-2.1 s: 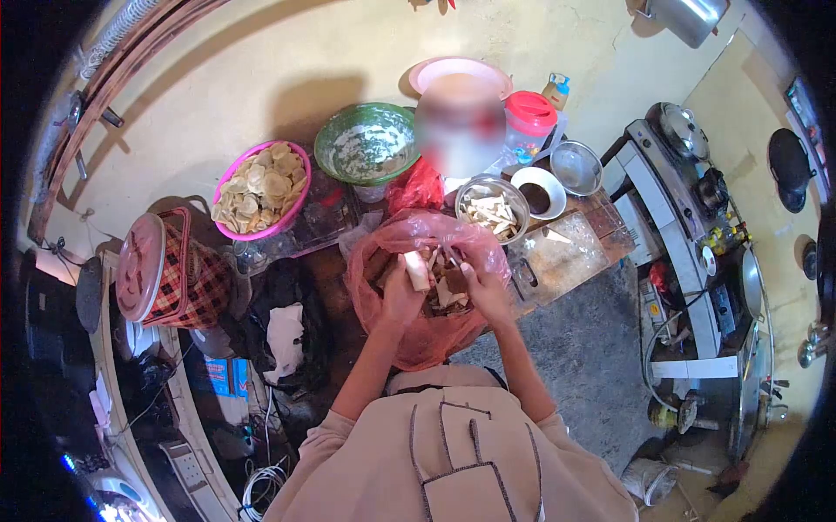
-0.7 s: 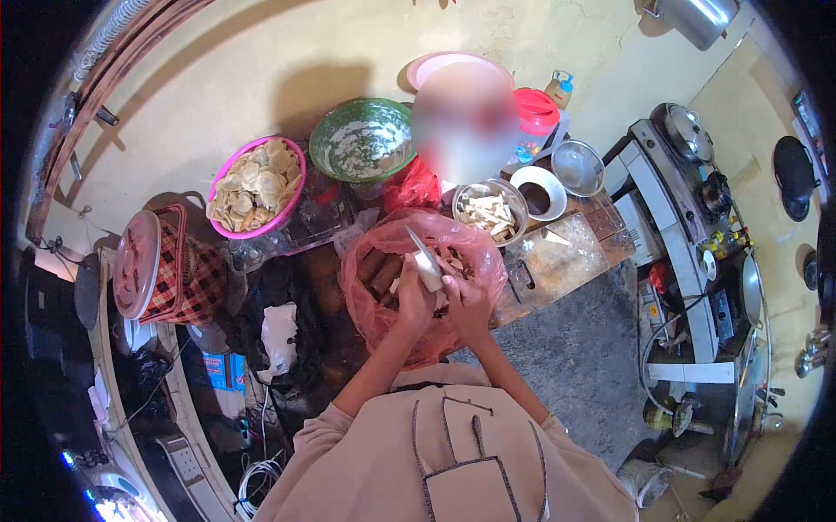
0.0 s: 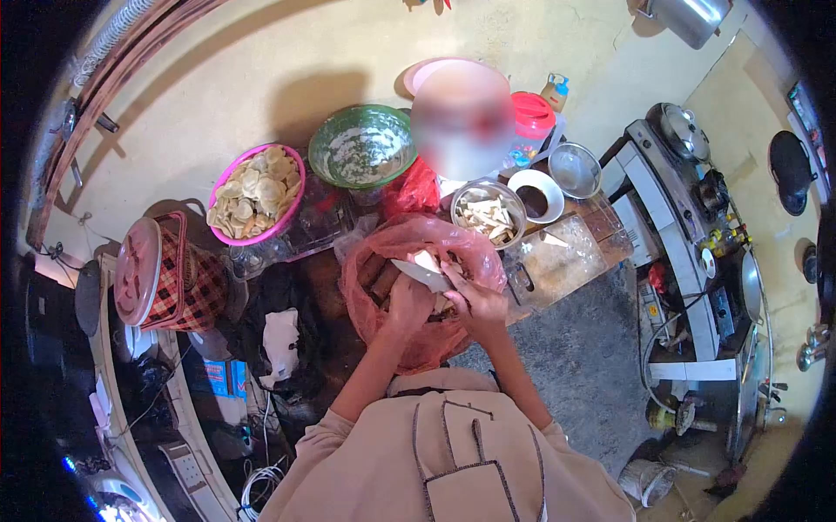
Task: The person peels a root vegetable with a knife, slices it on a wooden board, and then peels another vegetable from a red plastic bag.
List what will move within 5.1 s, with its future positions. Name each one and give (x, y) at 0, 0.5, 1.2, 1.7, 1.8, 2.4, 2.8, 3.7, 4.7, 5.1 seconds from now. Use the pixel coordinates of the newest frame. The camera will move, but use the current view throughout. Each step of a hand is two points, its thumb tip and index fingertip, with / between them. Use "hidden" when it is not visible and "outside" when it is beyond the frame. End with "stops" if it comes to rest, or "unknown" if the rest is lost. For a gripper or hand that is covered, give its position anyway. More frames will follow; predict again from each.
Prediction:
partly peeled cassava piece: (425, 264) (409, 265) (408, 266) (406, 265) (404, 265) (410, 263) (418, 267) (435, 280) (429, 278) (426, 281)
steel kitchen knife: (425, 275) (442, 286) (446, 281) (439, 287) (438, 287) (439, 280) (451, 269) (463, 282) (449, 252) (455, 246)
left hand: (406, 255)/(431, 252) (384, 264)/(399, 253) (381, 264)/(399, 257) (387, 259)/(397, 251) (374, 256)/(394, 249) (387, 255)/(401, 246) (394, 260)/(403, 245) (420, 273)/(432, 264) (435, 271)/(432, 272) (420, 268)/(425, 270)
right hand: (447, 297)/(448, 267) (463, 301)/(467, 271) (468, 299)/(472, 271) (457, 304)/(451, 284) (456, 307)/(447, 291) (457, 301)/(462, 276) (462, 293)/(458, 275) (451, 276)/(453, 274) (447, 273)/(453, 271) (434, 276)/(437, 278)

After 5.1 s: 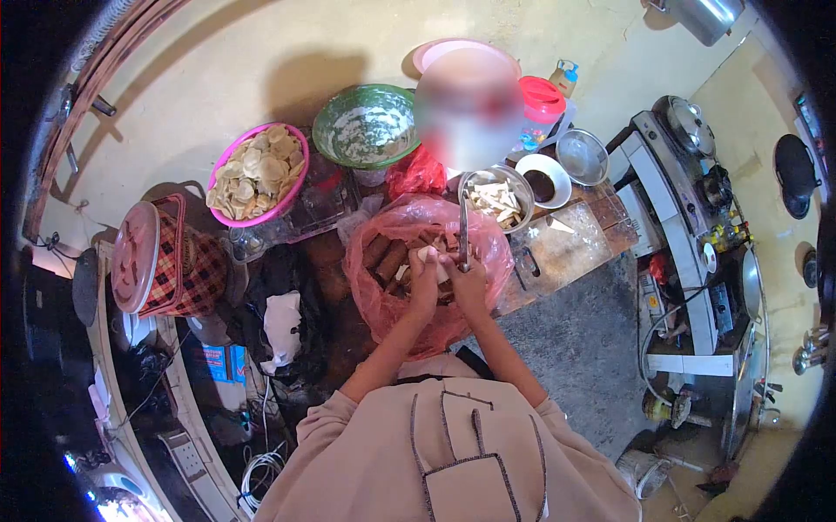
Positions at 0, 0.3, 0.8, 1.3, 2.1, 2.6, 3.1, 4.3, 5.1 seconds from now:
partly peeled cassava piece: (434, 264) (437, 265) (419, 268) (432, 266) (428, 261) (424, 261) (423, 261) (421, 245) (418, 246)
steel kitchen knife: (464, 228) (461, 239) (466, 234) (457, 234) (430, 241) (423, 245) (440, 242) (418, 254) (425, 251)
left hand: (428, 249)/(432, 252) (429, 251)/(436, 254) (408, 248)/(426, 253) (425, 254)/(431, 250) (420, 249)/(426, 244) (415, 250)/(418, 247) (429, 260)/(416, 247) (401, 237)/(411, 229) (406, 239)/(409, 226)
right hand: (442, 258)/(445, 260) (449, 255)/(452, 255) (466, 258)/(478, 248) (442, 259)/(437, 248) (454, 271)/(439, 271) (444, 275)/(438, 260) (456, 266)/(440, 284) (443, 276)/(445, 249) (449, 274)/(446, 253)

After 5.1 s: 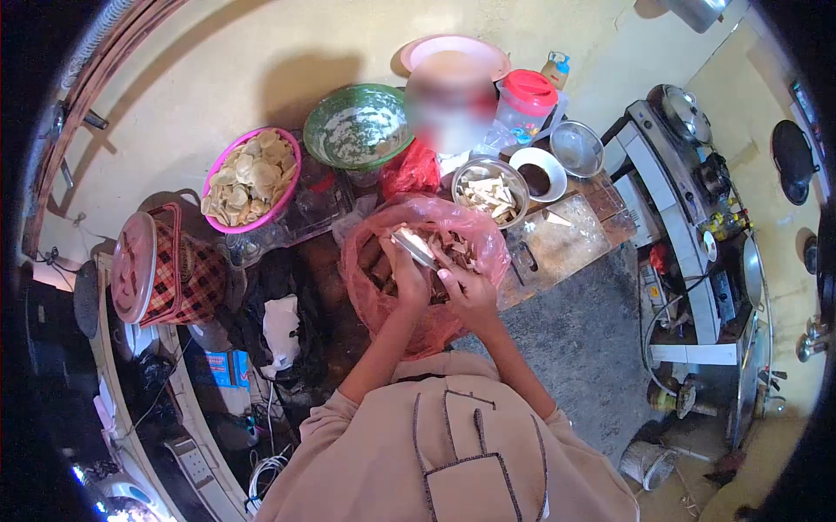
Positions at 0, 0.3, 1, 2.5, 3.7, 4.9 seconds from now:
partly peeled cassava piece: (411, 245) (410, 248) (411, 251) (420, 262) (421, 254) (407, 253)
steel kitchen knife: (418, 251) (416, 252) (424, 255) (416, 271) (422, 250) (443, 241)
left hand: (398, 239)/(401, 226) (389, 242)/(394, 231) (400, 233)/(415, 234) (423, 244)/(437, 243) (411, 236)/(416, 243) (409, 239)/(414, 230)
right hand: (443, 273)/(439, 252) (442, 272)/(438, 253) (441, 274)/(434, 265) (444, 281)/(437, 256) (449, 272)/(440, 258) (463, 256)/(466, 233)

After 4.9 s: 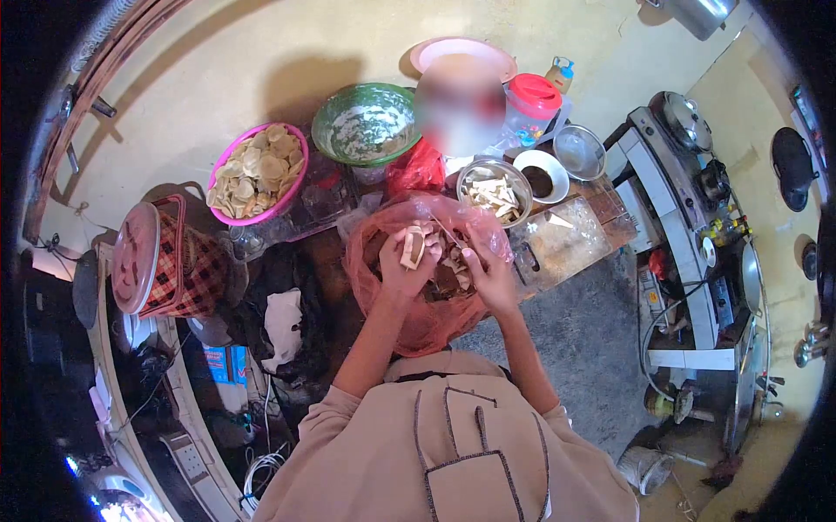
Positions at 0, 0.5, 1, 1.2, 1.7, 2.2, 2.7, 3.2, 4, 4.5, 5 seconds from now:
partly peeled cassava piece: (413, 248) (422, 248) (426, 250) (426, 252) (426, 253) (422, 254) (425, 251) (436, 261) (425, 254) (418, 249) (420, 256)
steel kitchen knife: (449, 236) (406, 268) (409, 271) (410, 274) (409, 273) (426, 250) (455, 245) (444, 254) (435, 258) (421, 265) (436, 247)
left hand: (415, 234)/(421, 226) (415, 226)/(432, 223) (419, 220)/(432, 228) (423, 226)/(436, 233) (425, 227)/(443, 235) (419, 222)/(433, 228) (418, 221)/(432, 227) (433, 228)/(442, 230) (402, 232)/(420, 229) (384, 249)/(408, 236) (394, 241)/(407, 239)
right hand: (469, 251)/(472, 230) (434, 282)/(433, 255) (435, 285)/(431, 254) (438, 287)/(432, 256) (438, 283)/(431, 258) (448, 273)/(440, 275) (442, 271)/(446, 246) (456, 257)/(461, 250) (456, 275)/(455, 245) (446, 280)/(441, 252) (456, 269)/(439, 284)

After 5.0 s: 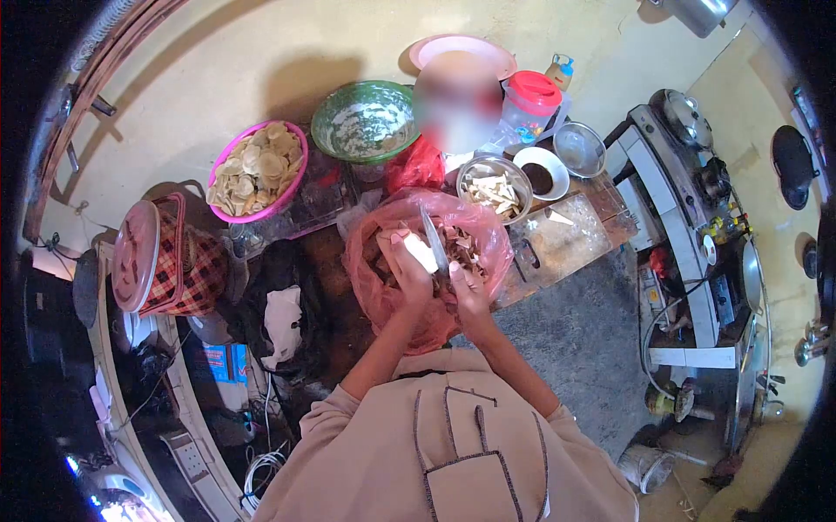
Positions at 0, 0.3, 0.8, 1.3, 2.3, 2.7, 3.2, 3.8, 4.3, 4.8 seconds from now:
steel kitchen knife: (435, 243) (430, 245) (425, 243) (415, 240) (414, 240) (455, 229) (453, 227) (415, 264) (421, 251) (435, 237)
left hand: (393, 237)/(406, 235) (394, 236)/(406, 233) (400, 227)/(407, 229) (409, 219)/(421, 227) (417, 235)/(429, 228) (427, 240)/(443, 243) (419, 237)/(440, 240) (418, 238)/(439, 233) (423, 244)/(444, 240) (419, 245)/(434, 235)
right hand: (456, 264)/(439, 280) (450, 266)/(434, 263) (448, 266)/(433, 252) (443, 265)/(441, 259) (443, 266)/(443, 239) (462, 256)/(450, 258) (470, 252)/(468, 228) (442, 278)/(441, 246) (450, 270)/(446, 243) (457, 266)/(455, 236)

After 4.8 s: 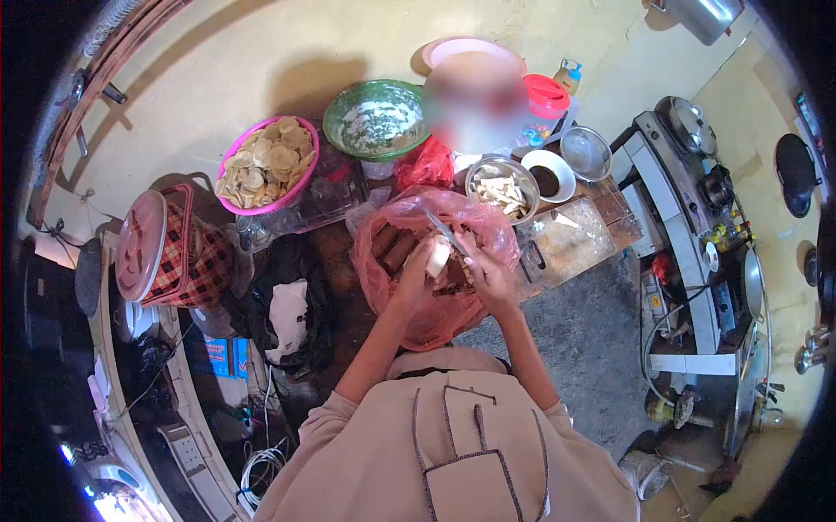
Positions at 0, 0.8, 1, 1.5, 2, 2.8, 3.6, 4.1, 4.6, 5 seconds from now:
partly peeled cassava piece: (438, 257) (447, 254) (449, 251) (455, 252) (457, 253) (451, 255) (444, 237) (441, 236) (425, 240) (421, 227)
steel kitchen knife: (445, 232) (460, 241) (440, 255) (443, 254) (448, 242) (477, 237) (440, 246) (437, 242) (444, 231) (455, 233)
left hand: (429, 241)/(444, 231) (435, 244)/(438, 229) (434, 239)/(446, 238) (441, 239)/(460, 248) (445, 237)/(461, 241) (437, 231)/(463, 248) (437, 237)/(443, 228) (429, 238)/(433, 226) (422, 242)/(418, 230) (405, 214)/(431, 205)
right hand: (466, 262)/(465, 232) (477, 258)/(490, 225) (463, 271)/(477, 235) (465, 270)/(482, 233) (471, 262)/(485, 225) (465, 259)/(459, 254) (465, 265)/(470, 237) (461, 268)/(462, 242) (454, 255)/(437, 269) (469, 249)/(466, 248)

